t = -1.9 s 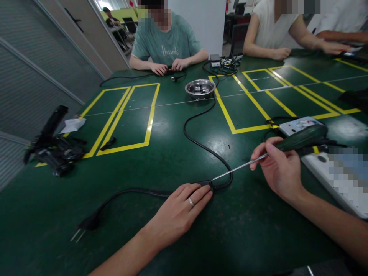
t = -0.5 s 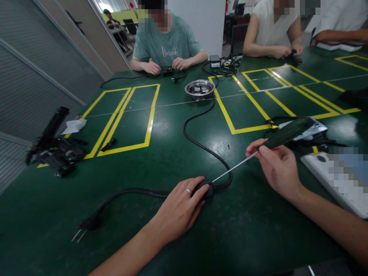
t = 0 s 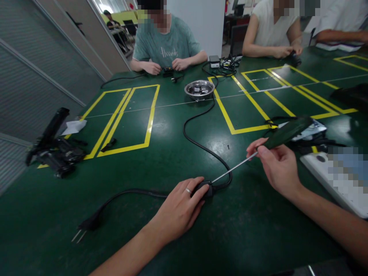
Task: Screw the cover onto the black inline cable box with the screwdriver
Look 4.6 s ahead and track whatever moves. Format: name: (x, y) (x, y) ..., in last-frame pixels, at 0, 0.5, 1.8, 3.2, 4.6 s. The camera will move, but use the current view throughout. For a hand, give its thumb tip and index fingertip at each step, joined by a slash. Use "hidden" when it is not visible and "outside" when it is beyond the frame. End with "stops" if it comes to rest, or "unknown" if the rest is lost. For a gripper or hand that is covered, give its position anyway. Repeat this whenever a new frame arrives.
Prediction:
green-handled screwdriver: (262, 150) (290, 134) (242, 162) (245, 165) (244, 168)
left hand: (200, 202)/(209, 187) (200, 201)/(210, 186) (180, 186)/(187, 184) (188, 200)/(193, 186) (189, 199)/(194, 187)
right hand: (260, 149)/(258, 146) (292, 129)/(289, 126) (254, 155)/(244, 155) (254, 162)/(246, 158) (252, 169)/(242, 147)

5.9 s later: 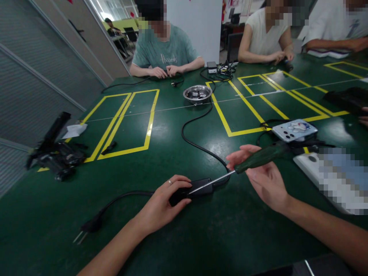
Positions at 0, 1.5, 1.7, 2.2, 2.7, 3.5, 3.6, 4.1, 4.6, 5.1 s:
green-handled screwdriver: (239, 169) (254, 170) (254, 169) (254, 169) (262, 163) stops
black cable box cover: (199, 187) (164, 166) (140, 154) (139, 155) (196, 184) (234, 155) (238, 152) (252, 146) (221, 137) (223, 139)
black cable box base shell: (200, 193) (166, 171) (142, 158) stops
black power cable with inline circuit board: (199, 189) (164, 168) (140, 156) (139, 157) (139, 157) (139, 156) (138, 157) (134, 158) (129, 154) (128, 154)
left hand: (188, 199)/(192, 187) (163, 177)/(162, 161) (143, 162)/(139, 150) (141, 158)/(136, 149) (190, 194)/(195, 178) (142, 160)/(132, 156) (143, 160)/(134, 157) (142, 162)/(128, 158) (135, 157)/(121, 156) (134, 155)/(124, 156)
right hand: (246, 169)/(243, 154) (238, 151)/(244, 147) (239, 150)/(245, 148) (240, 148)/(250, 142) (214, 200)/(207, 166) (242, 144)/(234, 142) (246, 142)/(238, 140) (263, 135)/(247, 134) (217, 140)/(214, 131) (163, 167)/(153, 155)

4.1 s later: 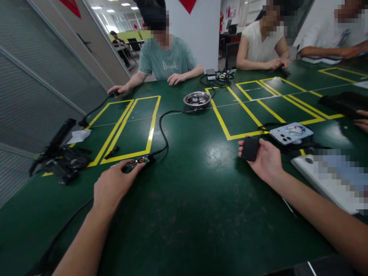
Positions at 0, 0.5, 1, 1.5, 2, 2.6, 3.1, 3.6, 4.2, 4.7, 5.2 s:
black cable box cover: (250, 149) (221, 140) stops
black cable box base shell: (142, 165) (144, 164) (144, 164) (178, 156) (222, 172) (207, 191) (207, 187) (204, 188) (204, 190) stops
black power cable with inline circuit board: (137, 162) (132, 158) (131, 158) (146, 161) (153, 163) (171, 174) (197, 197) (202, 190) stops
left hand: (144, 165)/(131, 162) (137, 161)/(124, 160) (136, 159)/(127, 160) (150, 163)/(145, 163) (157, 165)/(151, 162) (173, 182)/(167, 171) (197, 208)/(194, 186) (193, 201)/(196, 185) (194, 202)/(197, 184) (191, 200)/(198, 187) (192, 201)/(198, 190)
right hand: (261, 138)/(245, 137) (217, 143)/(214, 135) (164, 170)/(155, 158) (181, 164)/(177, 160) (225, 178)/(221, 166) (214, 199)/(208, 181) (218, 195)/(212, 188) (222, 189)/(215, 183) stops

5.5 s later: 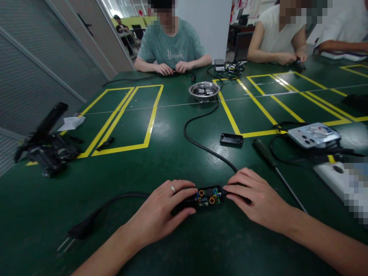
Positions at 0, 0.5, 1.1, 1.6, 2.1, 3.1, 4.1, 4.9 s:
black cable box cover: (232, 140) (232, 140) (232, 140) (231, 140) (241, 152) (239, 164) (224, 183) (202, 193)
left hand: (189, 207)/(197, 192) (185, 201)/(190, 200) (184, 196)/(191, 193) (184, 199)/(191, 192) (182, 199)/(190, 193) (182, 199)/(190, 192) (183, 200)/(190, 194) (185, 208)/(188, 188)
right hand: (230, 196)/(223, 191) (228, 196)/(222, 196) (227, 193)/(221, 190) (239, 158)/(232, 145) (242, 157)/(239, 145) (243, 175)/(237, 156) (223, 201)/(214, 173) (212, 205)/(199, 191)

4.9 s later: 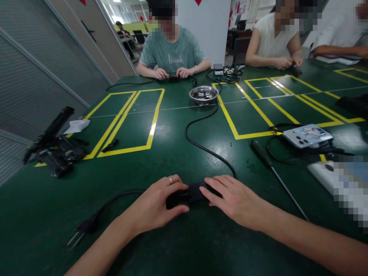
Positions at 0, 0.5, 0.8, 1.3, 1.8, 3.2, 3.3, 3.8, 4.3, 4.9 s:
green-handled screwdriver: (272, 167) (272, 167) (274, 170) (285, 141) (286, 146) (281, 154) (281, 154) (279, 157) stops
small black screw: (231, 144) (231, 144) (231, 144) (231, 144) (232, 146) (218, 177) (217, 178) (216, 179) (218, 185) (216, 181)
left hand: (187, 205)/(189, 186) (216, 209)/(217, 176) (213, 207)/(216, 181) (204, 204)/(218, 193) (204, 205)/(218, 193) (206, 200)/(217, 188) (206, 200)/(217, 187) (207, 199)/(217, 185) stops
right hand: (212, 202)/(200, 189) (257, 148)/(263, 145) (251, 152)/(262, 153) (280, 129)/(285, 129) (277, 142)/(292, 138) (284, 143)/(289, 141) (283, 143)/(289, 142) (279, 146)/(285, 145) (281, 146)/(289, 144) (279, 148)/(285, 147)

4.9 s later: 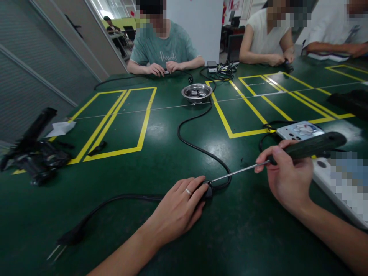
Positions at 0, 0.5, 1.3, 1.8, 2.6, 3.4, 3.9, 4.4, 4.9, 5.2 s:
green-handled screwdriver: (273, 160) (274, 159) (267, 154) (267, 154) (269, 153) (302, 153) (257, 164) (252, 168) (255, 170) (254, 186)
small black screw: (241, 160) (241, 160) (241, 160) (241, 160) (241, 160) (238, 160) (188, 189) (188, 188) (188, 191) hidden
left hand: (201, 202)/(209, 186) (201, 202)/(211, 183) (202, 203)/(208, 189) (202, 203)/(208, 189) (202, 202)/(209, 187) (189, 202)/(194, 189) (180, 185)/(192, 187) (184, 190)/(191, 190) (188, 202)/(193, 184) (190, 201)/(194, 186)
right hand: (272, 147)/(278, 146) (275, 146)/(280, 146) (281, 145)/(272, 136) (276, 148)/(271, 141) (285, 140)/(275, 144) (323, 140)/(308, 139) (275, 155)/(260, 158) (265, 161)/(254, 162) (269, 163)/(258, 163) (249, 183)/(254, 180)

